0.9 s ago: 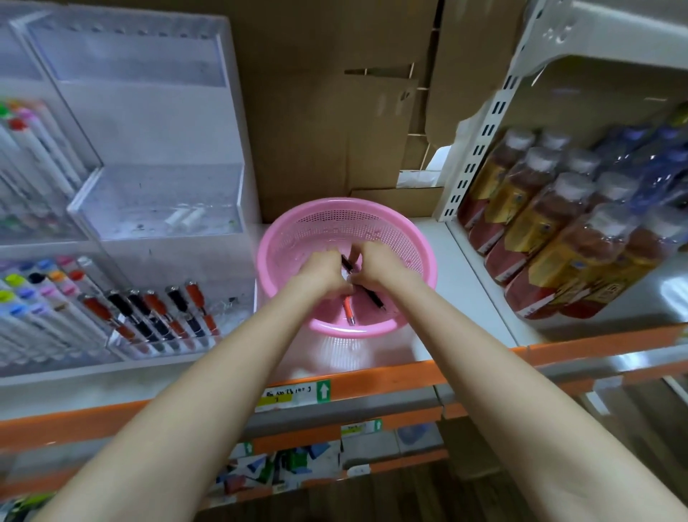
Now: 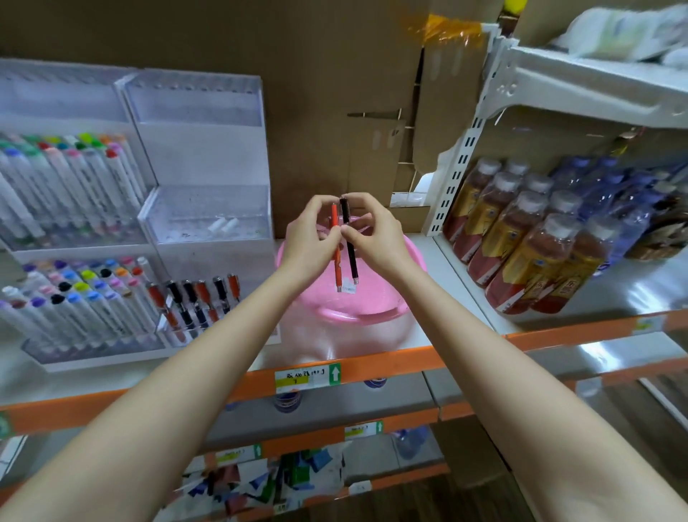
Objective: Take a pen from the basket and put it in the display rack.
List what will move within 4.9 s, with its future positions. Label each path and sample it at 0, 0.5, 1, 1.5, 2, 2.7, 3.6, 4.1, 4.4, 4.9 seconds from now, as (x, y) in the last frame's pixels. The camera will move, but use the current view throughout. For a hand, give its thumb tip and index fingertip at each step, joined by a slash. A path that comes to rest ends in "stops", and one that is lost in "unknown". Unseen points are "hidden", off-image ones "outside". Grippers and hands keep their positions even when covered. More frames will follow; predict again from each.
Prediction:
red pen: (337, 248) (252, 243) (232, 276) (239, 284) (242, 303) (246, 307) stops
black pen: (349, 240) (266, 250) (250, 273) (250, 276) (255, 282) (257, 283) (260, 302) (262, 304) (260, 305) (253, 300)
left hand: (337, 228)/(341, 203) (249, 211)/(248, 194) (240, 255)/(238, 239) (245, 261)/(241, 245) (249, 280)/(244, 268) (254, 283)/(249, 267) (240, 281)/(234, 273) (238, 281)/(232, 275) (237, 281)/(233, 267) (240, 279)/(236, 272)
right hand: (345, 229)/(341, 202) (271, 235)/(268, 208) (254, 257)/(257, 235) (256, 257)/(252, 238) (259, 265)/(259, 244) (263, 267)/(262, 248) (266, 292)/(257, 276) (267, 295)/(262, 284) (262, 296)/(258, 277) (233, 282)/(242, 277)

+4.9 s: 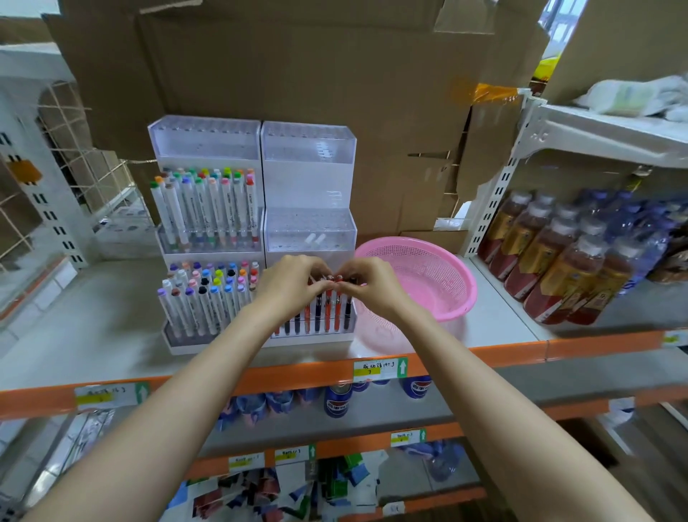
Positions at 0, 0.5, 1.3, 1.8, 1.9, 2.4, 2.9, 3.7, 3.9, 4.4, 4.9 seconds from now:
left hand: (338, 280)/(332, 275) (312, 287)/(308, 275) (289, 290)/(292, 274) (236, 276)/(228, 273) (216, 279)/(212, 267) (194, 303)/(198, 269) (199, 291)/(203, 260) (186, 209)/(183, 168) (190, 207)/(180, 167) (193, 190)/(196, 163) (199, 188)/(207, 171)
right hand: (330, 283)/(334, 280) (321, 286)/(321, 268) (306, 289)/(306, 280) (262, 280)/(259, 258) (248, 275)/(243, 250) (211, 298)/(211, 264) (208, 297)/(216, 261) (217, 205)/(223, 169) (222, 201)/(229, 166) (209, 185)/(220, 170) (213, 182)/(219, 175)

